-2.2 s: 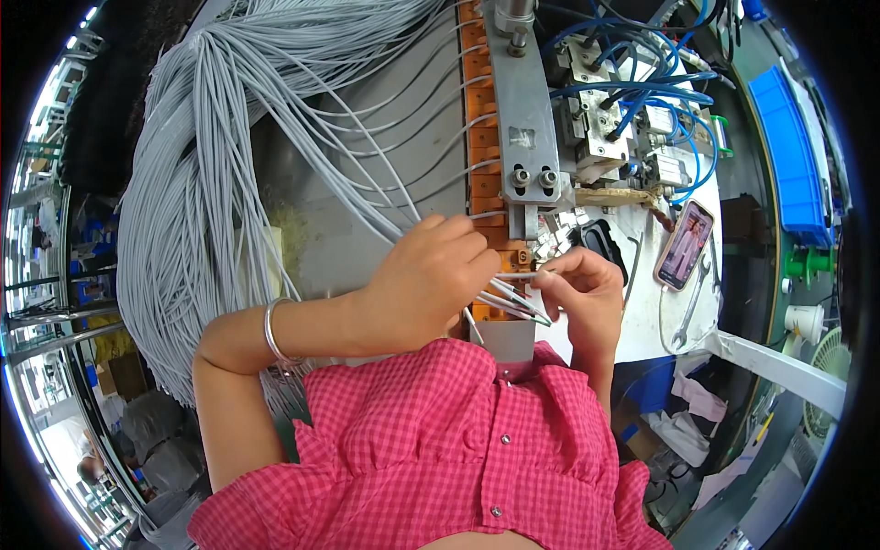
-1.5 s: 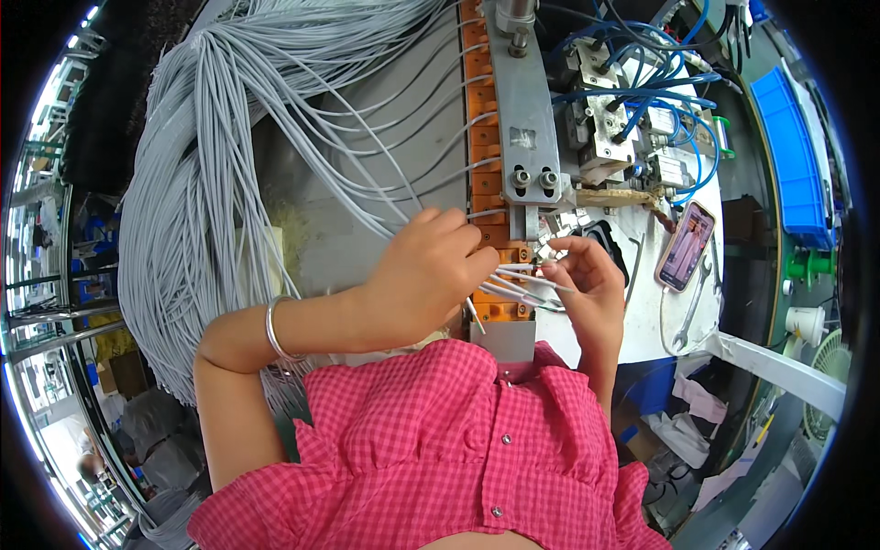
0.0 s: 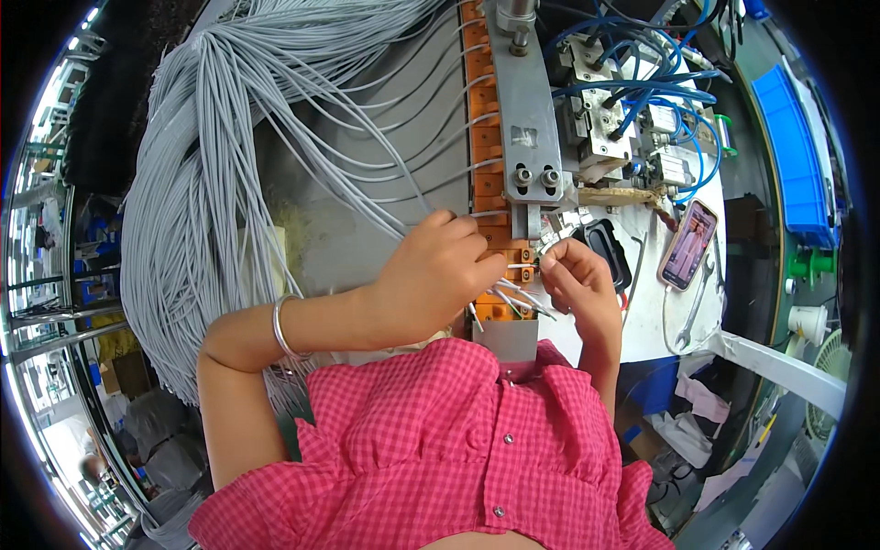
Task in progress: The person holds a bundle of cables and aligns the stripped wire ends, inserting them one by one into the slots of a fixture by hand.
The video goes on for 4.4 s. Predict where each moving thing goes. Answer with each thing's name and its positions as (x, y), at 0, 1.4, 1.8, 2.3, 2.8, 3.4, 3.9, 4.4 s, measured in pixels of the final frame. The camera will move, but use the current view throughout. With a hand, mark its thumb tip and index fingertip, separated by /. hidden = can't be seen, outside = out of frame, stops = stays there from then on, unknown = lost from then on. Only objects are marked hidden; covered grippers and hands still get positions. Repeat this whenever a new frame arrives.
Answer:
small bunch of grey cables: (366, 203) (365, 200) (364, 196) (365, 194) (363, 198) (363, 197) (356, 190) (337, 191)
left hand: (461, 279)/(483, 268) (461, 288)/(474, 284) (462, 278)/(479, 269) (458, 282)/(478, 268) (467, 289)/(490, 281) (453, 278)/(476, 271) (421, 290)/(430, 285) (402, 289)/(412, 283)
right hand: (543, 265)/(543, 269) (541, 274)/(547, 274) (544, 252)/(543, 260) (550, 260)/(548, 268) (548, 255)/(546, 258) (557, 253)/(555, 252) (705, 496)/(774, 490) (747, 486)/(753, 485)

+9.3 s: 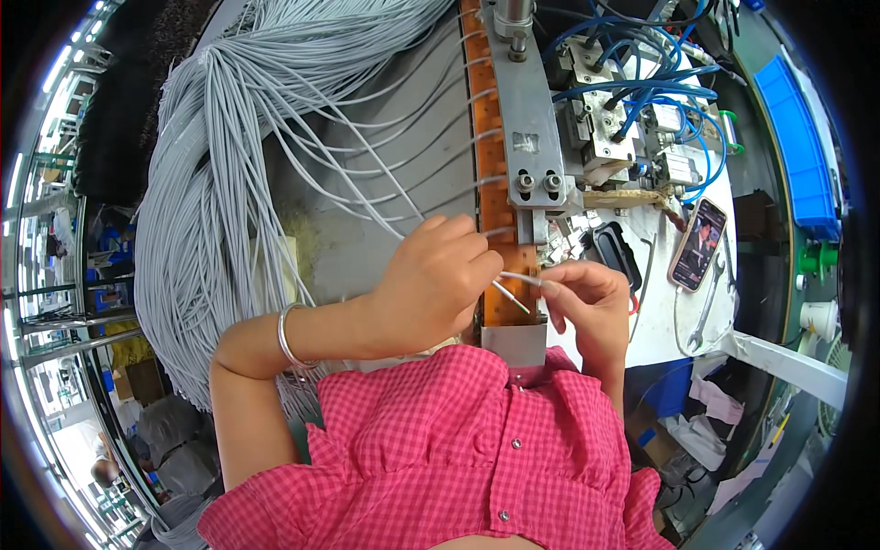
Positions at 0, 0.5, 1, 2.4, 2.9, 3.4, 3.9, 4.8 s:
small bunch of grey cables: (357, 192) (360, 189) (359, 192) (361, 186) (372, 181) (362, 187) (363, 191) (385, 198)
left hand: (471, 280)/(486, 272) (476, 281)/(490, 275) (472, 280)/(484, 274) (488, 284)/(496, 272) (486, 288)/(489, 284) (478, 278)/(494, 274) (472, 281)/(490, 275) (230, 178)/(258, 133)
right hand: (543, 288)/(542, 280) (539, 295)/(533, 287) (550, 282)/(544, 271) (543, 275)/(545, 266) (541, 293)/(542, 287) (554, 260)/(557, 264) (555, 261)/(554, 270) (585, 260)/(582, 264)

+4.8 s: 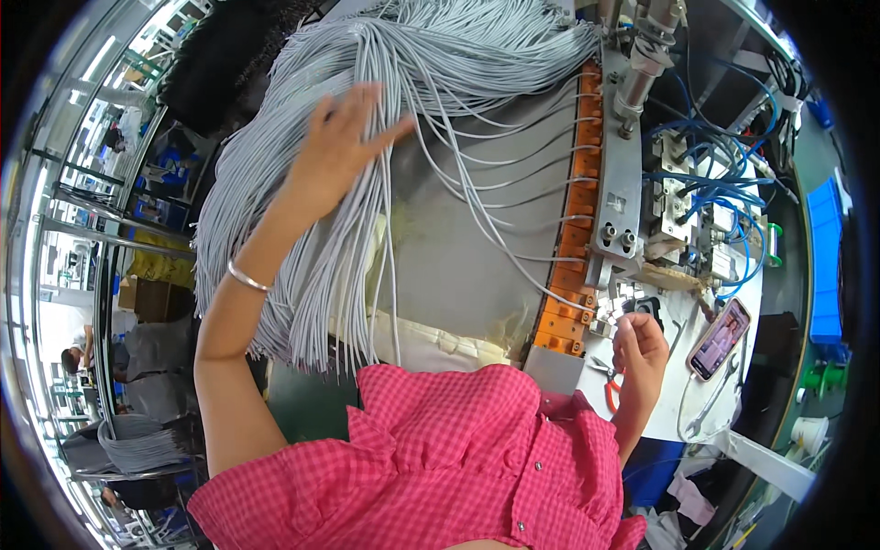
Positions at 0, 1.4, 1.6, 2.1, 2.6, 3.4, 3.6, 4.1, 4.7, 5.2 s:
thick bunch of grey cables: (355, 206) (456, 176) (458, 179) (454, 183) (451, 189) stops
left hand: (348, 142)/(389, 115) (544, 311)/(570, 291) (542, 316)/(567, 298) (539, 323)/(549, 314) (534, 323)/(549, 309) (533, 330)/(559, 305) (530, 331)/(552, 310) (536, 324)/(558, 311) (537, 324)/(561, 304) (538, 324)/(573, 299)
right hand: (625, 320)/(621, 324) (614, 315)/(620, 303) (607, 315)/(611, 306) (600, 324)/(603, 319) (598, 313)/(597, 319) (597, 321)/(600, 317) (588, 337)/(591, 331) (597, 315)/(597, 321) (603, 322)/(602, 310) (594, 330)/(597, 313)

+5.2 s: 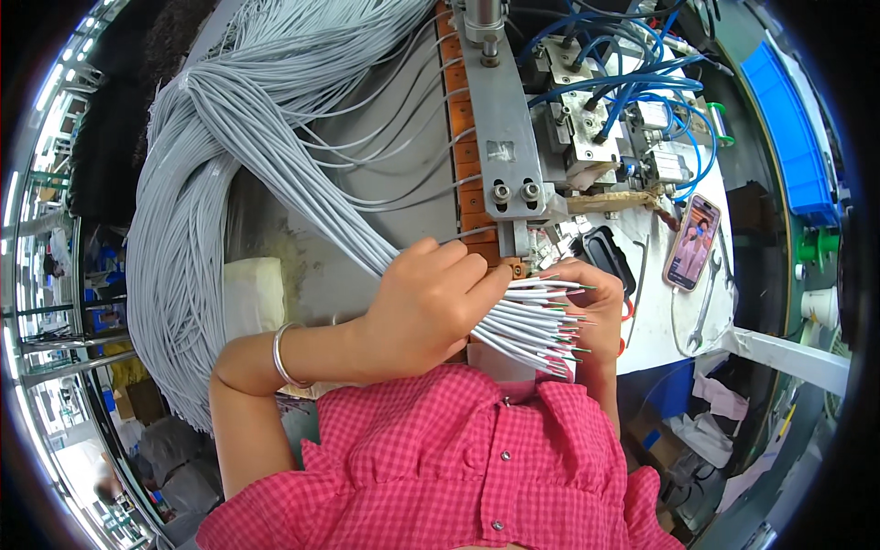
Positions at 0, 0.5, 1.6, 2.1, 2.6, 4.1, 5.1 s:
left hand: (470, 314)/(498, 275) (463, 318)/(488, 283) (470, 318)/(474, 297) (475, 322)/(480, 298) (470, 312)/(482, 293) (467, 321)/(476, 304) (456, 315)/(471, 301)
right hand: (541, 294)/(538, 276) (534, 286)/(537, 277) (530, 309)/(529, 296) (537, 291)/(543, 284) (539, 272)/(538, 277) (539, 291)/(542, 287) (540, 278)/(547, 284)

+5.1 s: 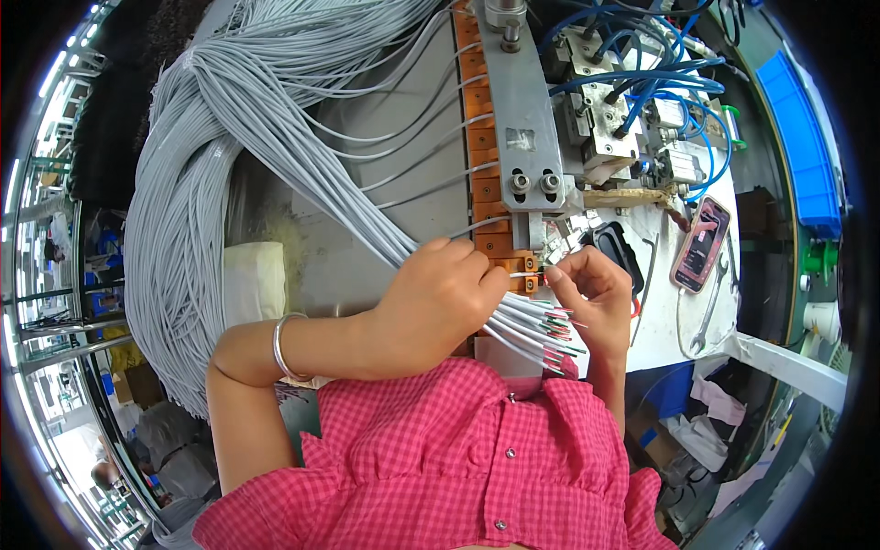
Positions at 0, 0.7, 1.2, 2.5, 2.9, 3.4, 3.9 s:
left hand: (463, 307)/(479, 293) (463, 310)/(496, 281) (464, 302)/(495, 273) (466, 302)/(487, 285) (471, 302)/(485, 286) (470, 308)/(480, 296) (462, 303)/(483, 286)

